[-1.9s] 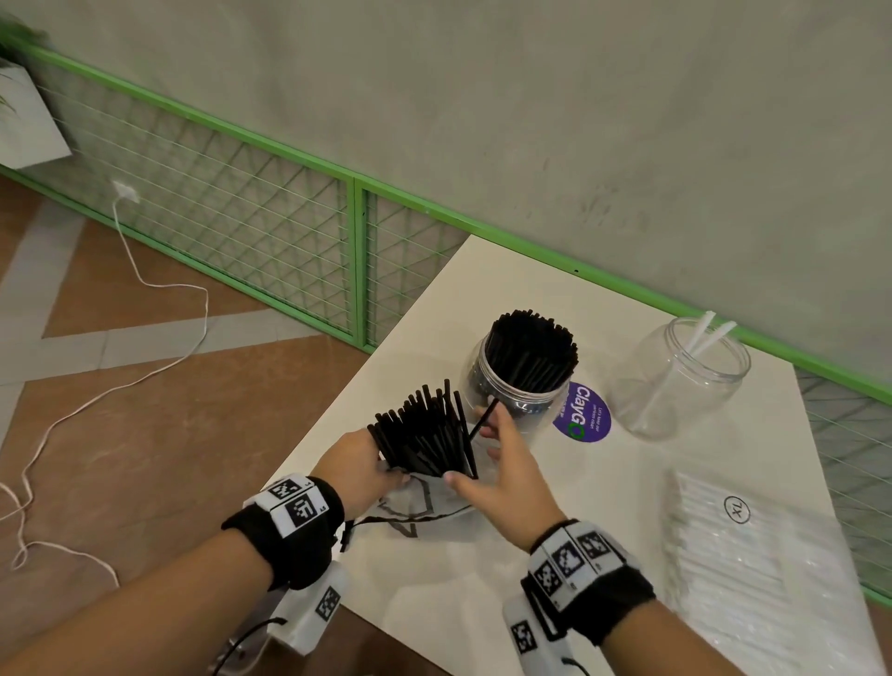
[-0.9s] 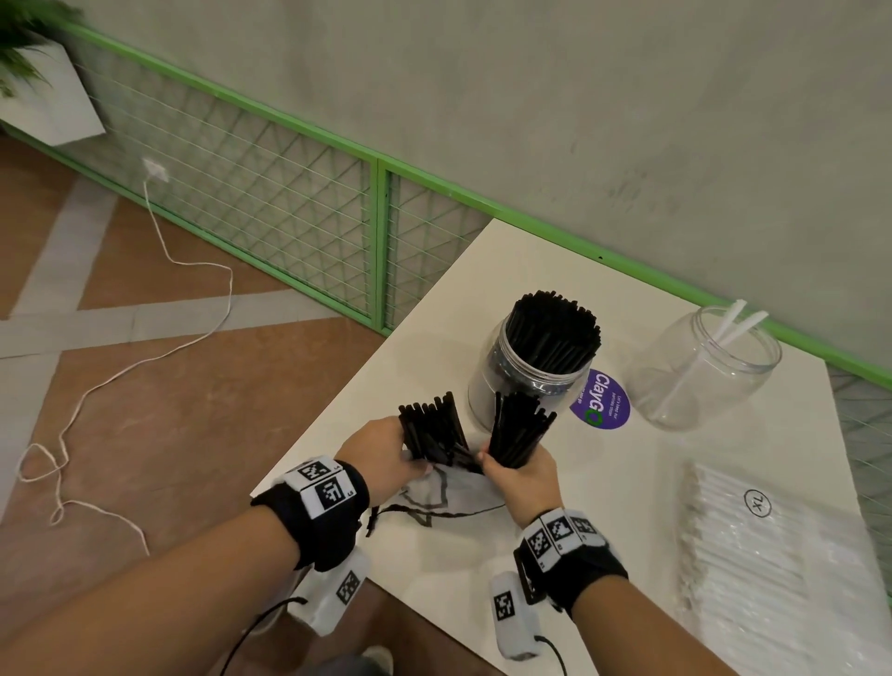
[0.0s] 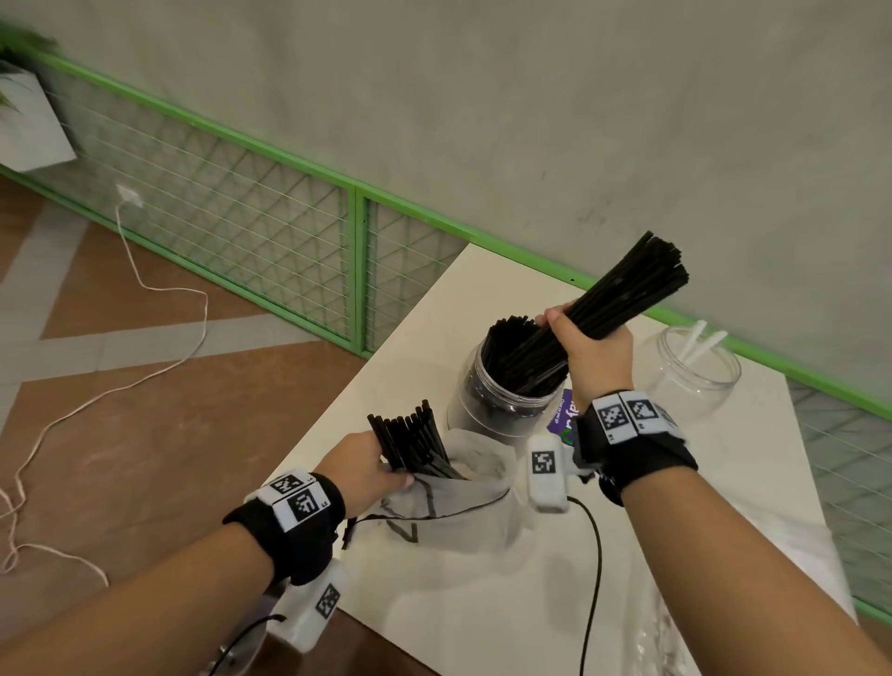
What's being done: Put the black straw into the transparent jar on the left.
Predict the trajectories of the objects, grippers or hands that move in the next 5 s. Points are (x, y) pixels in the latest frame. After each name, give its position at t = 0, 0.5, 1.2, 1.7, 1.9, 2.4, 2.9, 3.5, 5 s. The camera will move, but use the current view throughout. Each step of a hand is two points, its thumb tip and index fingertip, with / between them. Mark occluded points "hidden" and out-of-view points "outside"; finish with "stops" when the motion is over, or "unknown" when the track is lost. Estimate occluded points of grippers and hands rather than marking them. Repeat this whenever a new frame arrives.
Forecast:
first bunch of black straws: (596, 312) (541, 348) (509, 360) hidden hidden hidden hidden hidden hidden
second bunch of black straws: (413, 443) (409, 442) (410, 442) (410, 443) (407, 443) (408, 441) (430, 443) (506, 464) (625, 311)
clear plastic bag with black trim: (449, 502) (445, 497) (445, 499) (445, 498) (446, 497) (445, 496) (426, 516) (432, 504) (467, 516)
left hand: (409, 472)/(411, 460) (406, 471)/(408, 454) (407, 473)/(413, 456) (405, 475)/(412, 457) (404, 475)/(409, 460) (405, 474)/(411, 458) (417, 483)/(422, 455) (407, 487)/(418, 448) (453, 459)/(463, 432)
right hand: (551, 315)/(552, 316) (530, 320)/(573, 281) (508, 343)/(500, 337) (495, 361)/(519, 314) (482, 351)/(508, 300) (499, 349)/(516, 306) (397, 465)/(418, 432) (474, 461)/(481, 456) (542, 330)/(537, 328)

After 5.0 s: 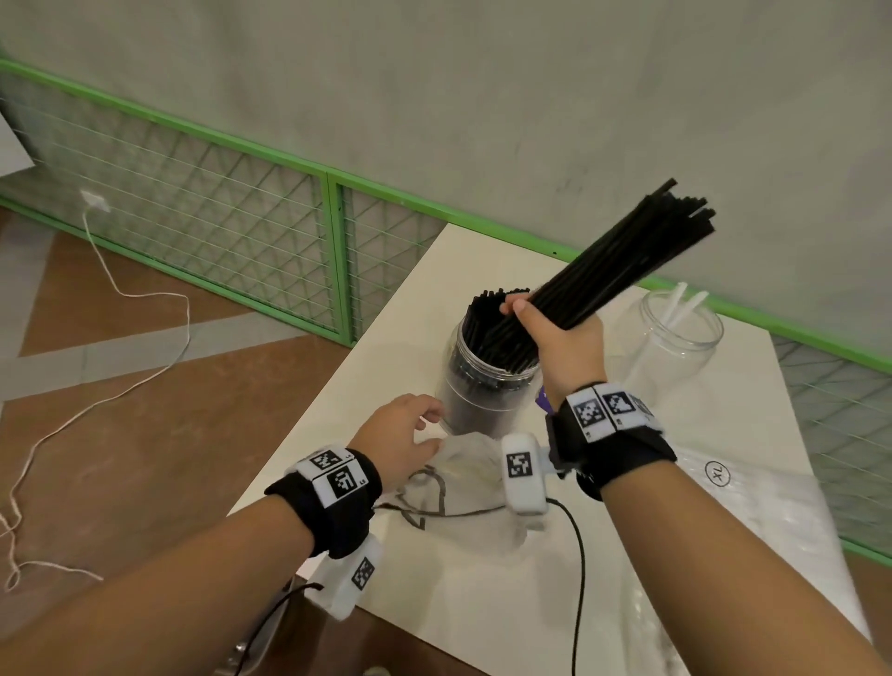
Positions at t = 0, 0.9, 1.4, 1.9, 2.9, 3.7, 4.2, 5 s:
second bunch of black straws: (599, 276) (555, 266) (547, 269) (552, 290) (527, 298) (512, 321) hidden hidden
left hand: (439, 440)/(448, 412) (460, 397)/(484, 346) (452, 397)/(483, 349) (456, 396)/(485, 348) (472, 371)/(474, 322) (497, 363)/(459, 289) stops
right hand: (518, 303)/(513, 301) (496, 297)/(500, 299) (490, 306)/(500, 302) (505, 306)/(521, 298) (548, 222)/(545, 195) (526, 274)/(509, 277) (488, 317)/(480, 300) (471, 325)/(484, 281)

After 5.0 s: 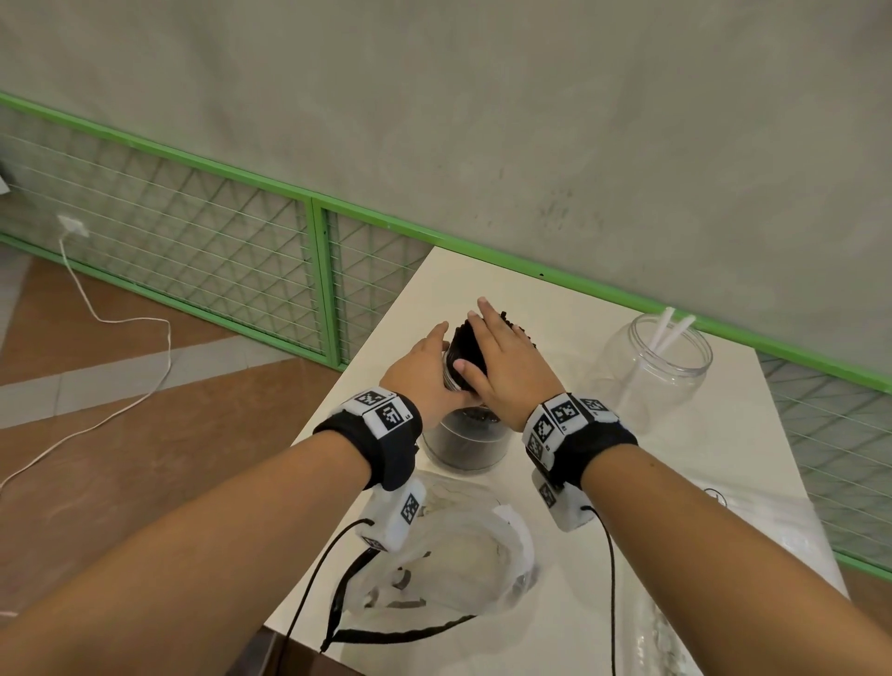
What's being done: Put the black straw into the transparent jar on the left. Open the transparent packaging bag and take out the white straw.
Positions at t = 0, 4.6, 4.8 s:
transparent XL zip bag: (760, 557) outside outside
bundle of white straws: hidden (800, 619) (826, 656)
left hand: (484, 396)/(445, 321) outside outside/(718, 555)
right hand: (458, 359)/(471, 312) (822, 543)/(814, 531) (862, 552)/(844, 546)

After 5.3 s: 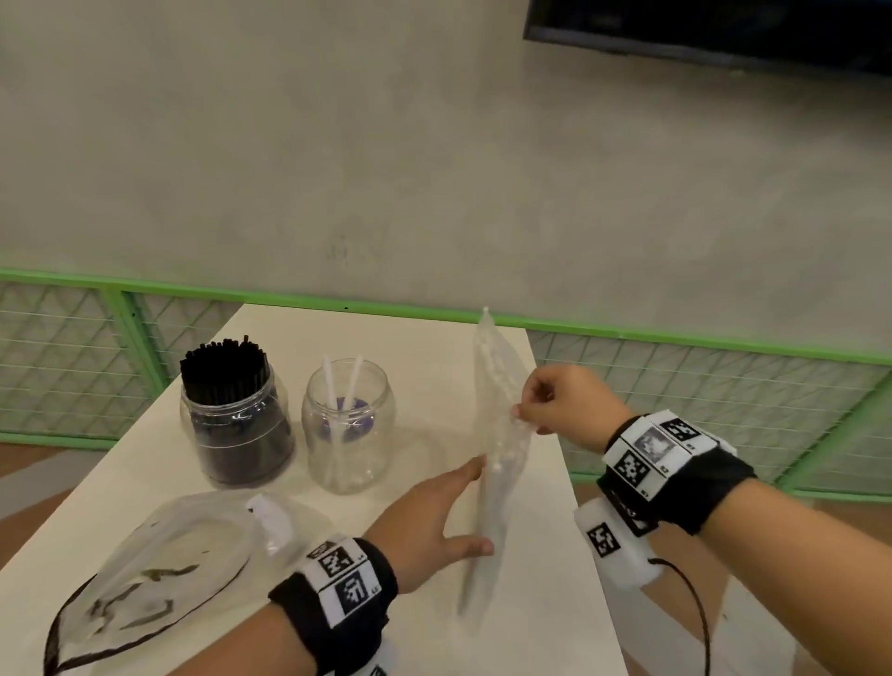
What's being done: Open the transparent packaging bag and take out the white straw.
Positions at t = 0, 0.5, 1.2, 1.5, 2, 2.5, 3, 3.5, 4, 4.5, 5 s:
transparent XL zip bag: (498, 460) (559, 481) (515, 472) (489, 484) (452, 522) (451, 472) (453, 463) (490, 441) (456, 451) (446, 442) (447, 443)
bundle of white straws: (493, 495) (559, 491) (515, 486) (484, 498) (453, 536) (449, 485) (451, 482) (496, 463) (461, 484) (453, 487) (445, 494)
left hand: (495, 538)/(487, 455) (445, 425)/(425, 364) (430, 412)/(426, 409) (397, 417)/(391, 422) (398, 410)/(391, 423) (333, 419)/(325, 432) (312, 420)/(306, 431) (483, 343)/(479, 341) (385, 373)/(399, 384) (351, 386)/(368, 393) (384, 369)/(402, 378)
right hand: (511, 405)/(525, 411) (621, 444)/(614, 447) (600, 413)/(606, 417) (475, 403)/(469, 380) (410, 406)/(411, 409) (541, 390)/(542, 395) (589, 367)/(585, 373) (478, 315)/(462, 297) (560, 379)/(551, 356) (562, 347)/(559, 353) (515, 397)/(515, 332)

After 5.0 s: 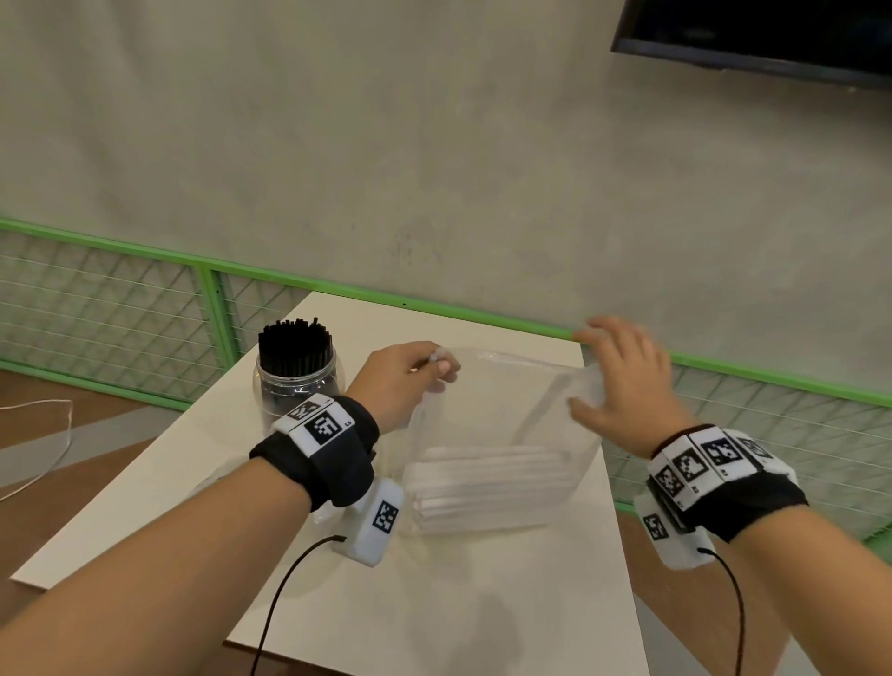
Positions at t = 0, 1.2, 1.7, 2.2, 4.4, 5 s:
transparent XL zip bag: (495, 439) (454, 455) (461, 471) (480, 450) (477, 495) (481, 504)
bundle of white straws: (488, 488) (394, 473) (416, 478) (462, 493) (438, 471) (441, 472)
left hand: (443, 360)/(459, 369) (386, 434)/(379, 406) (391, 445)/(391, 417) (447, 468)/(397, 367) (437, 471)/(426, 408) (437, 480)/(425, 408)
right hand: (568, 404)/(574, 339) (513, 473)/(531, 481) (579, 453)/(574, 452) (554, 338)/(544, 343) (486, 505)/(498, 441) (523, 439)/(492, 448)

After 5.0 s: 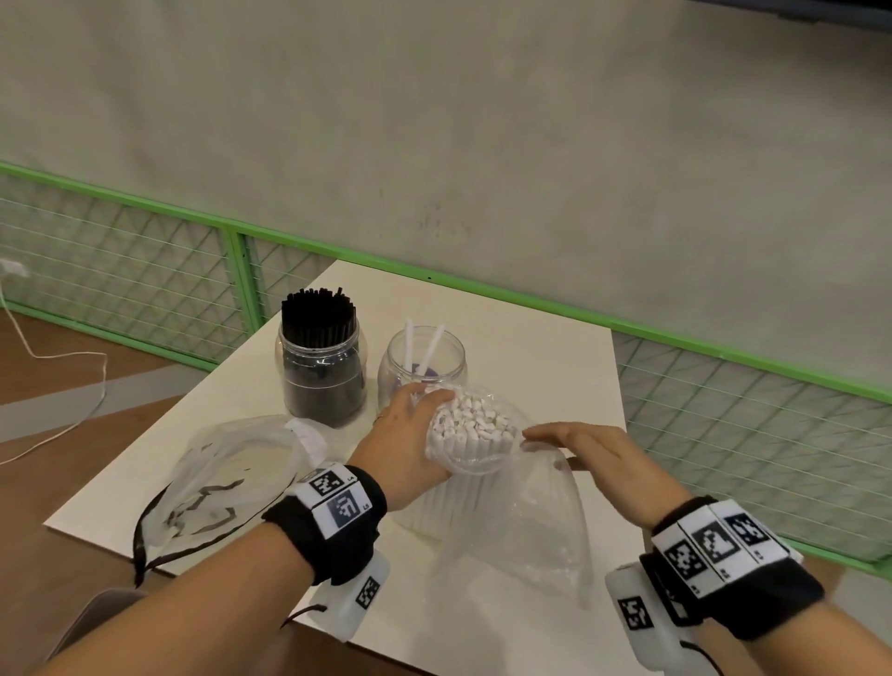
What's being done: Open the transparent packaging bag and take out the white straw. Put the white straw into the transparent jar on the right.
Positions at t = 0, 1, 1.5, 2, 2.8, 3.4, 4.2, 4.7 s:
transparent XL zip bag: (505, 495) (463, 493) (457, 509) (456, 516) (456, 528) stops
bundle of white straws: (463, 457) (464, 453) (462, 453) (461, 464) (461, 461) (465, 479) (459, 457) (463, 441)
left hand: (459, 465)/(450, 389) (416, 477)/(419, 419) (446, 474)/(451, 406) (420, 412)/(429, 420) (432, 412)/(435, 407) (441, 424)/(444, 415) (453, 489)/(446, 423) (455, 479)/(446, 426)
right hand: (555, 432)/(520, 438) (462, 506)/(518, 395) (457, 494)/(501, 390) (452, 512)/(476, 410) (457, 506)/(473, 427) (466, 520)/(480, 437) (453, 502)/(475, 427) (461, 492)/(480, 434)

